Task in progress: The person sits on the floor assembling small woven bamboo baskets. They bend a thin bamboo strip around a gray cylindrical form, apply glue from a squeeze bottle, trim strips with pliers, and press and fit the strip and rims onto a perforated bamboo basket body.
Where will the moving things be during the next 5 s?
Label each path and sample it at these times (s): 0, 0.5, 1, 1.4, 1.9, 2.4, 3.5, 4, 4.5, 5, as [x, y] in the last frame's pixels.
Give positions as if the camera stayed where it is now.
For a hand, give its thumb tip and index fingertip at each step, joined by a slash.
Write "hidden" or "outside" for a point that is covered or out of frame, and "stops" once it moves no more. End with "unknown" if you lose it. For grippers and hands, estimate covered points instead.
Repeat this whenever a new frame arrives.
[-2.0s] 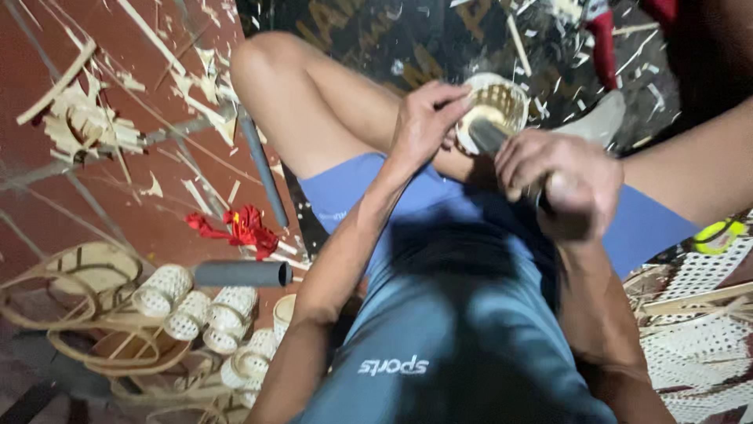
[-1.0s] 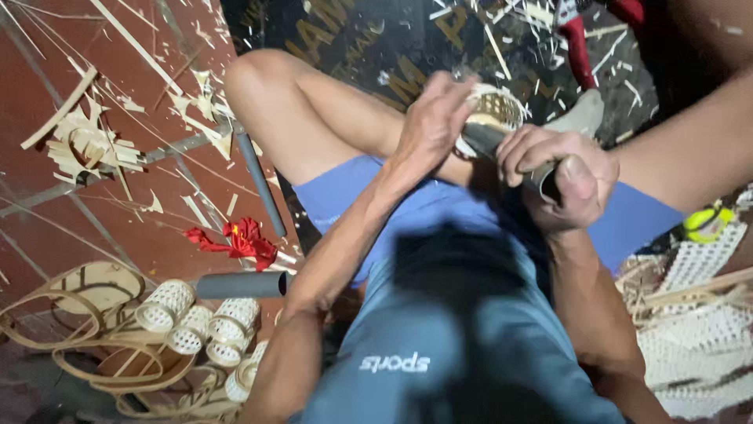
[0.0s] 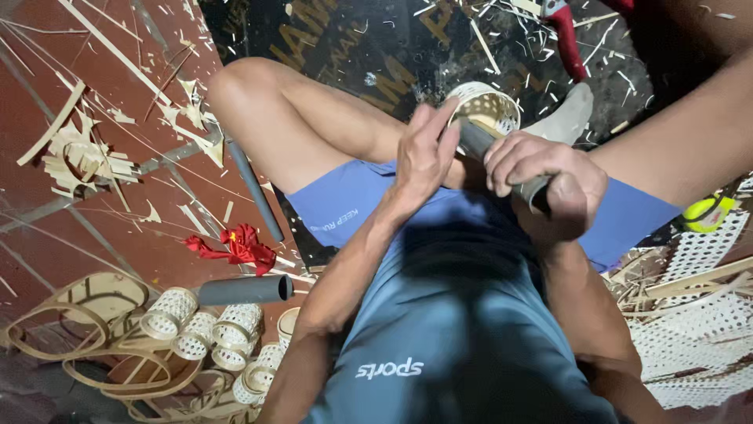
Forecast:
small perforated bamboo basket: [484, 114] [480, 118] [476, 116] [479, 123] [479, 121] [491, 120] [494, 122] [495, 125] [498, 126] [497, 120]
long gray pipe with bamboo slat: [504, 164] [513, 170] [507, 162] [495, 173] [502, 166] [579, 187] [637, 200] [544, 187] [520, 169] [522, 162]
left hand: [455, 122]/[455, 94] [450, 121]/[463, 93] [455, 127]/[447, 94] [451, 115]/[464, 93] [453, 117]/[467, 93] [470, 121]/[475, 96] [477, 120]/[486, 95] [482, 118]/[490, 100] [481, 118]/[488, 103] [482, 108]/[486, 90]
right hand: [565, 187]/[524, 188] [577, 173]/[529, 201] [567, 186]/[519, 190] [518, 204]/[504, 204] [561, 177]/[516, 186] [660, 311]/[630, 281] [734, 332]/[732, 320] [643, 261]/[599, 261] [599, 216]/[539, 195] [618, 205]/[542, 181]

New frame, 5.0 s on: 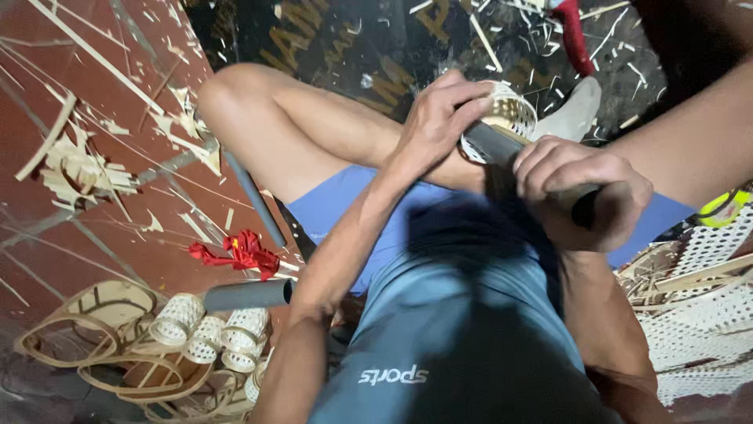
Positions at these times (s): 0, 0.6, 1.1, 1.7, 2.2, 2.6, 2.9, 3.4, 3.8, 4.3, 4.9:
small perforated bamboo basket: [500, 118] [501, 121] [505, 118] [495, 127] [498, 122] [493, 119] [476, 118] [482, 124] [484, 122] [472, 132] [483, 233]
long gray pipe with bamboo slat: [527, 167] [557, 192] [539, 178] [584, 193] [521, 165] [701, 162] [606, 198] [520, 164] [511, 158] [693, 57] [553, 47]
left hand: [484, 106]/[488, 86] [481, 118]/[495, 98] [486, 116]/[502, 97] [478, 114]/[483, 100] [484, 110]/[486, 102] [469, 130]/[459, 94] [457, 101]/[466, 86] [461, 117]/[469, 98] [465, 116]/[469, 101] [453, 110]/[458, 92] [445, 207]/[436, 184]
right hand: [629, 213]/[549, 187] [599, 291]/[590, 264] [637, 262]/[569, 235] [672, 311]/[677, 293] [573, 231]/[569, 236] [728, 311]/[717, 297] [686, 326]/[682, 311] [609, 258]/[560, 249] [603, 223]/[537, 208] [657, 243]/[613, 217] [481, 125]/[500, 116]

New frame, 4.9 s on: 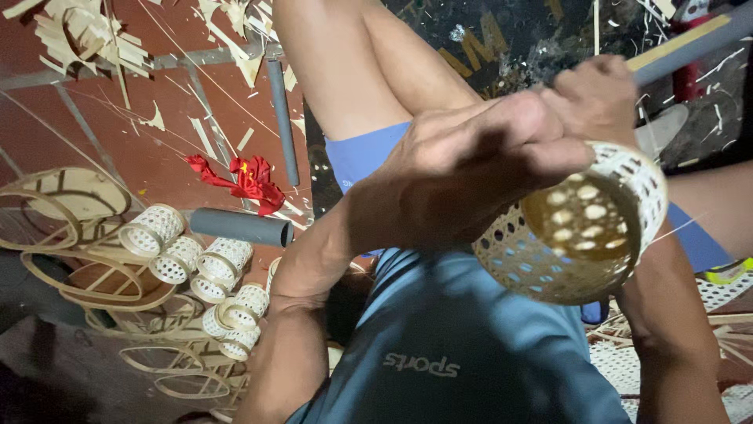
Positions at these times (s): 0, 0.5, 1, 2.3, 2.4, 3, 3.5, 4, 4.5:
small perforated bamboo basket: [573, 221] [612, 214] [492, 74] [530, 94] [528, 93] [542, 63] [559, 38] stops
long gray pipe with bamboo slat: [671, 57] [649, 38] outside outside stops
left hand: [529, 186]/[543, 157] [542, 201]/[608, 181] [472, 46]/[480, 33] [502, 90]/[502, 72] [504, 87]/[502, 76] [517, 102]/[501, 84] [551, 14]/outside [541, 3]/outside outside
right hand: [536, 121]/[557, 117] [490, 65]/[517, 57] outside [577, 77]/[575, 68] [570, 85]/[570, 77] [562, 91]/[575, 72] [585, 30]/[601, 4] [595, 21]/[600, 8] outside/[599, 7]

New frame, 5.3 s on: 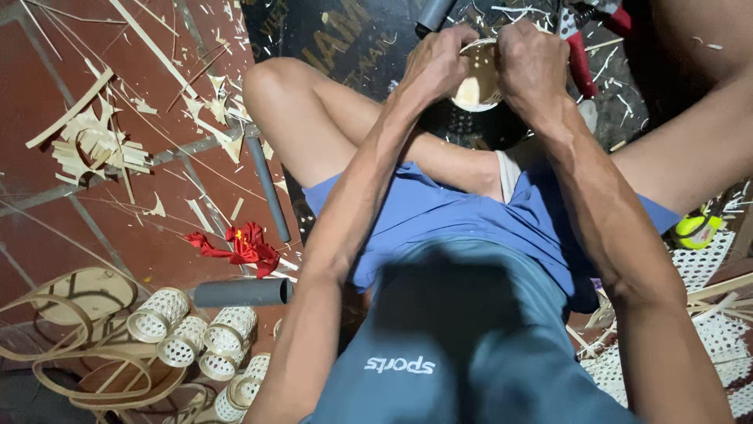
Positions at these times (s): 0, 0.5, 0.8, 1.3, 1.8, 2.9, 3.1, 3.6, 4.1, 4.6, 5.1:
long gray pipe with bamboo slat: [435, 14] [435, 14] [435, 14] [435, 14] [435, 14] [435, 14] [435, 14] outside outside outside hidden
left hand: [467, 48]/[479, 32] [437, 68]/[427, 48] [455, 91]/[451, 87] [449, 88]/[446, 86] [464, 64]/[459, 59] [452, 109]/[441, 84] [451, 113]/[440, 89] outside [407, 9]/outside [405, 10]/outside [467, 65]/[471, 26]
right hand: [502, 49]/[510, 49] [545, 54]/[541, 53] [510, 84]/[515, 84] [511, 84]/[517, 83] [501, 58]/[502, 49] [490, 106]/[501, 91] [490, 102]/[499, 92] outside outside outside [557, 0]/outside

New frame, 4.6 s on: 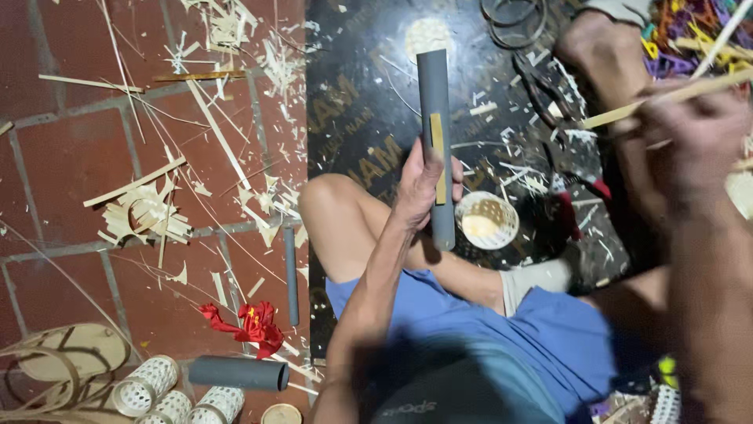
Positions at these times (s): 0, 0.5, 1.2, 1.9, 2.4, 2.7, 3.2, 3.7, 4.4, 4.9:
long gray pipe with bamboo slat: [437, 150] [496, 242] [500, 263] [524, 328] [525, 350] [513, 336] [519, 344] [539, 333] [544, 330] [525, 272]
thin flat bamboo strip: [676, 97] [612, 188] [602, 225] [575, 261] [587, 255] [590, 268] [584, 282] [481, 240] [511, 277] [497, 215]
left hand: [435, 156]/[450, 145] [482, 206]/[485, 176] [488, 230]/[480, 202] [452, 264]/[507, 251] [457, 291]/[493, 246] [454, 287]/[500, 265] [455, 284]/[514, 282] [488, 287]/[508, 282] [491, 298]/[505, 259] [493, 247]/[481, 212]
right hand: [640, 97]/[642, 98] [552, 180]/[546, 176] [533, 214]/[522, 212] [694, 265]/[673, 261] [711, 255]/[679, 253] [698, 271]/[672, 267] [694, 270]/[671, 268] [436, 217]/[442, 217] [535, 247]/[523, 244] [524, 235]/[523, 217]

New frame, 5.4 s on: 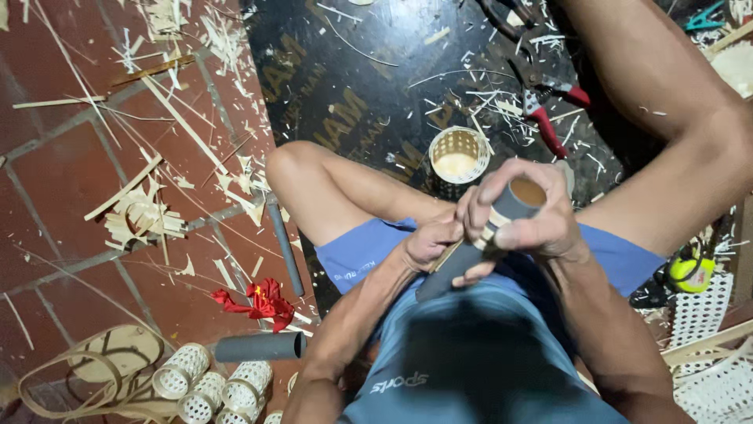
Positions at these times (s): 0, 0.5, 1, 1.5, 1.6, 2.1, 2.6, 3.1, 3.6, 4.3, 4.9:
long gray pipe with bamboo slat: [479, 241] [422, 206] [340, 188] [384, 196] [384, 195] [458, 203] [472, 207] [474, 207] [473, 209] [469, 211] [455, 204]
thin flat bamboo strip: [492, 227] [425, 179] outside [445, 20] [445, 20] hidden hidden hidden hidden hidden hidden
glue squeeze bottle with red cap: hidden hidden outside hidden hidden hidden hidden [540, 225] [525, 232] [509, 234] [516, 252]
left hand: [460, 225]/[492, 245] [416, 192]/[441, 195] [308, 157]/[345, 156] [360, 153]/[397, 161] [364, 154]/[399, 159] [434, 170]/[477, 165] [438, 186]/[489, 173] [446, 195]/[480, 177] [450, 199]/[472, 190] [447, 201]/[471, 191] [437, 196]/[457, 180]
right hand: [495, 232]/[484, 194] [414, 144]/[409, 108] [367, 73]/[379, 66] outside [752, 209]/outside unknown

